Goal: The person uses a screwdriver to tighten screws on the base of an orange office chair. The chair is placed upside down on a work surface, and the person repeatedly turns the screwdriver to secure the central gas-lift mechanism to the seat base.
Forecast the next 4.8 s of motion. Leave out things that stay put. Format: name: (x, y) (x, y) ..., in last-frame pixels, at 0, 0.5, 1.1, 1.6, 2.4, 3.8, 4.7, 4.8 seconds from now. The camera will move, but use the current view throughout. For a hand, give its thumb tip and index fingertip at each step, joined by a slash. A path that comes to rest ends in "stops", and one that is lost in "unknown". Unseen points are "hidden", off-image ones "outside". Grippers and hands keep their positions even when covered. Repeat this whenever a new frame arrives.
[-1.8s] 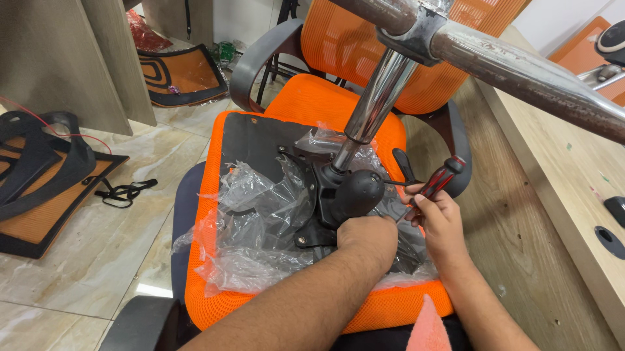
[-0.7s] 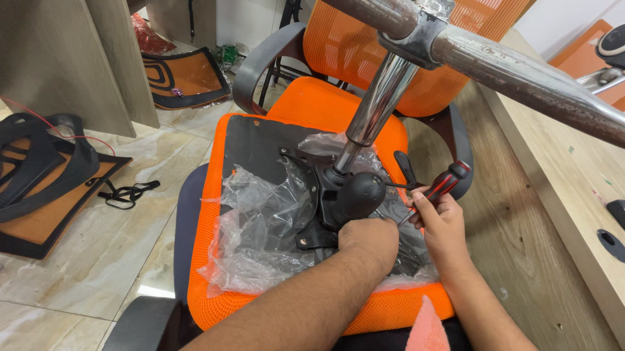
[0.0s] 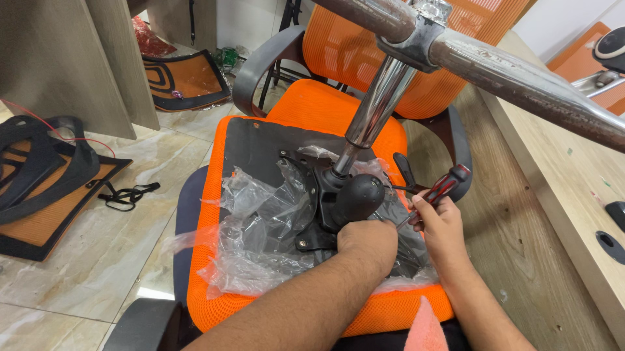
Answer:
right hand: (418, 198)/(416, 198) (408, 204)/(411, 203) (411, 200)/(412, 200) (411, 200)/(413, 199) (416, 200)/(415, 200) (423, 202)/(413, 193) (428, 208)/(412, 193) (426, 209)/(413, 192)

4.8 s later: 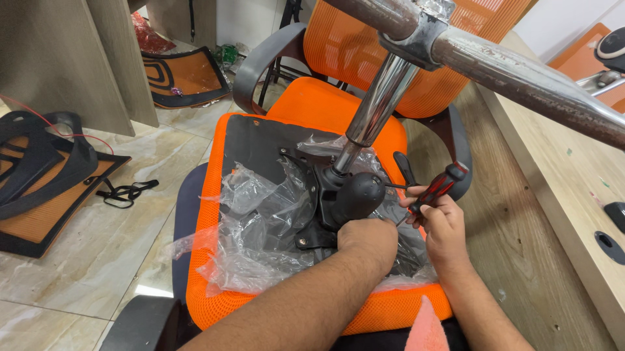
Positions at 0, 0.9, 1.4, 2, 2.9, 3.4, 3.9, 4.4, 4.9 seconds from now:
right hand: (426, 208)/(414, 191) (414, 198)/(414, 200) (412, 200)/(416, 197) (410, 202)/(416, 193) (423, 202)/(413, 192) (414, 200)/(416, 199) (413, 205)/(412, 193) (425, 206)/(417, 189) (423, 197)/(425, 190)

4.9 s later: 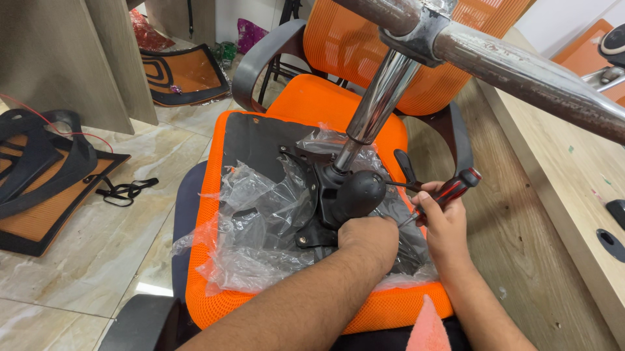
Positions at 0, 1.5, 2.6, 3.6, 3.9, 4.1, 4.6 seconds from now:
red and black screwdriver: (440, 197) (435, 190) (422, 188) (435, 192) (433, 195) stops
left hand: (379, 252)/(380, 232) (383, 242)/(384, 231) (373, 244)/(377, 233) (423, 243)/(425, 234) (413, 201)/(422, 188) (390, 183)/(404, 161) (380, 173)/(401, 142)
right hand: (424, 196)/(426, 188) (431, 206)/(417, 185) (408, 197)/(409, 192) (430, 204)/(418, 194) stops

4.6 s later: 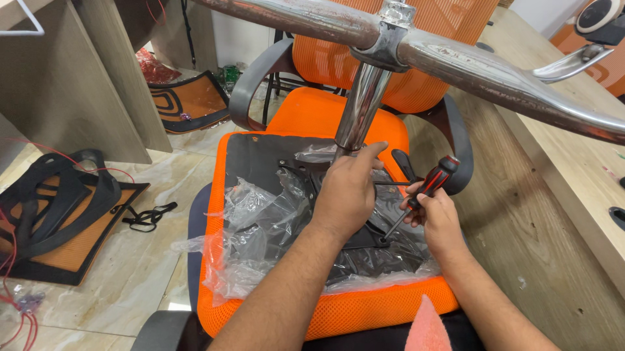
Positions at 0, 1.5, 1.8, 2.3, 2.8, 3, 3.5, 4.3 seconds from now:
left hand: (367, 176)/(382, 144) (369, 179)/(369, 171) (369, 178)/(369, 169) (370, 181)/(368, 170) (369, 182)/(367, 171) (369, 182)/(370, 172) (382, 182)/(377, 174) (381, 252)/(385, 250)
right hand: (424, 196)/(412, 190) (423, 195)/(412, 190) (424, 195)/(412, 190) (424, 195)/(413, 189) (407, 194)/(410, 193) (410, 192)/(409, 193) (405, 197)/(411, 190) (417, 189)/(417, 192)

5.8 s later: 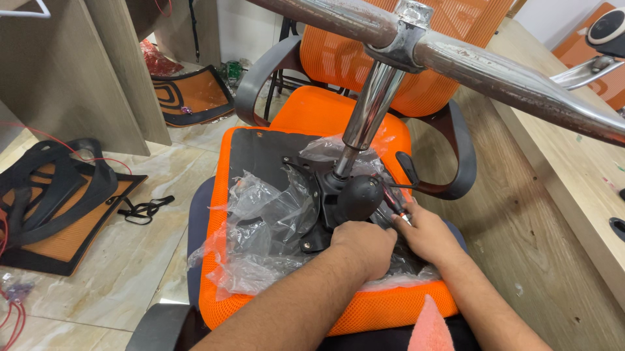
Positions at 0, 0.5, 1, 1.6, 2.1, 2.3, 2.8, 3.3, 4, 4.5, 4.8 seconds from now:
red and black screwdriver: (400, 213) (413, 186) (401, 205) (398, 216) (406, 200) (405, 202) (403, 208) (401, 212) (400, 210) (402, 208) (420, 187)
right hand: (389, 216)/(397, 205) (408, 199)/(413, 199) (396, 215)/(403, 211) (390, 223)/(403, 229) (397, 209)/(407, 215) (397, 210)/(407, 215) (394, 214)/(407, 222) (392, 218)/(406, 227) (391, 217)/(403, 223) (394, 215)/(407, 223) (410, 194)/(416, 200)

